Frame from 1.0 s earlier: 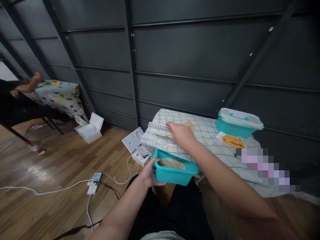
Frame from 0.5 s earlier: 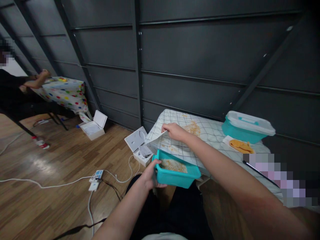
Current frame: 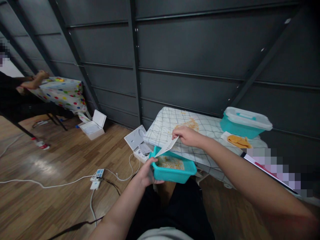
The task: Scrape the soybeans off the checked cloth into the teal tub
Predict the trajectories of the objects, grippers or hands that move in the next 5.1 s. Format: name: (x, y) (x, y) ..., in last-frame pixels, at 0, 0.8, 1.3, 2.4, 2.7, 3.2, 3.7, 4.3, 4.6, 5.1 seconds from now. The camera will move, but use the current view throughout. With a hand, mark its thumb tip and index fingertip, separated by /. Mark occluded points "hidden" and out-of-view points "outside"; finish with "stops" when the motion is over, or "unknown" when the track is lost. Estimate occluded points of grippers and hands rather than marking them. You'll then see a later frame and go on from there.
white slotted scraper: (167, 147) (174, 127) (177, 133) (189, 134) (186, 136) (183, 144) (179, 130) (176, 134) (177, 139) (181, 150)
pile of soybeans: (188, 126) (183, 132) (184, 133) (187, 132) (187, 134) (186, 135) (183, 130) (183, 130) (184, 131) (188, 130)
right hand: (181, 138)/(174, 141) (186, 128)/(180, 125) (188, 133)/(180, 131) (199, 135)/(193, 132) (195, 141)/(190, 137) (191, 154)/(186, 146) (190, 133)/(183, 126) (189, 135)/(180, 132) (194, 140)/(183, 137) (197, 151)/(186, 147)

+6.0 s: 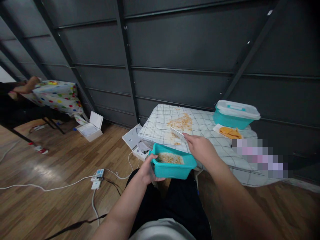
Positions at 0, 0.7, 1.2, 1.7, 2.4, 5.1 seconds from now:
open teal plastic tub: (173, 162) (168, 161) (166, 158) (166, 156) (166, 156) hidden
white slotted scraper: (178, 135) (183, 135) (169, 128) (167, 138) (172, 137) (178, 97)
left hand: (157, 157)/(162, 160) (155, 158)/(157, 159) (153, 156)/(156, 157) stops
right hand: (188, 140)/(182, 134) (194, 141)/(185, 132) (180, 131)/(172, 128) (181, 139)/(171, 138) (189, 136)/(178, 135) (183, 93)/(181, 93)

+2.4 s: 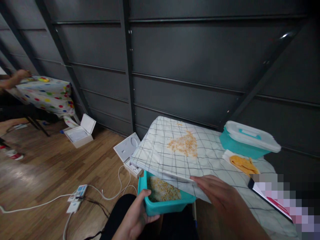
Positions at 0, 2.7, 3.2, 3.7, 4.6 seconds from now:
white slotted scraper: (180, 181) (183, 112) (180, 117) (179, 121) (181, 136)
right hand: (207, 186)/(189, 180) (189, 109)/(187, 108) (186, 117)/(182, 116) (184, 121)/(181, 121) (189, 136)/(185, 136)

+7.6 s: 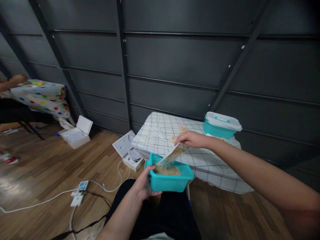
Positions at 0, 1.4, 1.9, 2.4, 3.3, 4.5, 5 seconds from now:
white slotted scraper: (169, 154) (180, 140) (181, 145) (172, 142) (161, 135) (177, 134) (186, 115)
pile of soybeans: (177, 150) (177, 148) (175, 147) (176, 142) (176, 137) (181, 140) (181, 140)
right hand: (183, 142)/(174, 146) (186, 144)/(183, 139) (188, 147)/(185, 142) (180, 147)/(175, 142) (170, 138)/(166, 135) (192, 130)/(184, 130) (193, 117)/(191, 117)

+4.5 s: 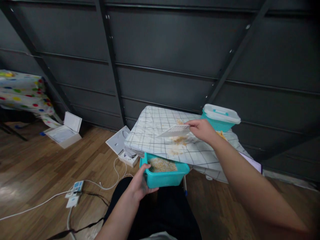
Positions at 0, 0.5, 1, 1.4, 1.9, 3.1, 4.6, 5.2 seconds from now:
open teal plastic tub: (164, 171) (165, 171) (165, 172) (166, 171) (169, 173) (169, 175) (172, 176) (172, 177)
white slotted scraper: (174, 131) (183, 109) (177, 115) (179, 121) (184, 131) (177, 141) (175, 147) (190, 135)
pile of soybeans: (178, 139) (178, 139) (177, 136) (178, 136) (178, 137) (171, 144) (168, 141) (168, 138)
left hand: (150, 165)/(154, 167) (149, 165)/(154, 169) (148, 166)/(155, 170) (150, 164)/(156, 168) (153, 166)/(159, 170) (154, 166)/(159, 170) (156, 171)/(160, 171) (157, 171)/(162, 173)
right hand: (191, 127)/(182, 127) (190, 111)/(188, 110) (183, 117)/(181, 117) (186, 122)/(181, 121) (190, 131)/(184, 130) (180, 140)/(178, 138) (194, 148)/(182, 143) (206, 138)/(197, 131)

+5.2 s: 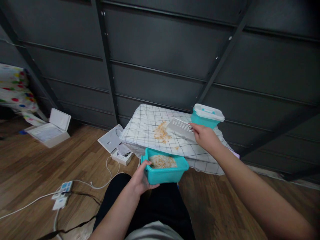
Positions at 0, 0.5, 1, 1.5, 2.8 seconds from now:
white slotted scraper: (181, 129) (184, 134) (178, 152) (177, 116) (175, 150)
right hand: (194, 131)/(187, 125) (191, 139)/(188, 133) (184, 153)/(181, 143) (189, 123)/(185, 117) (195, 159)/(183, 154)

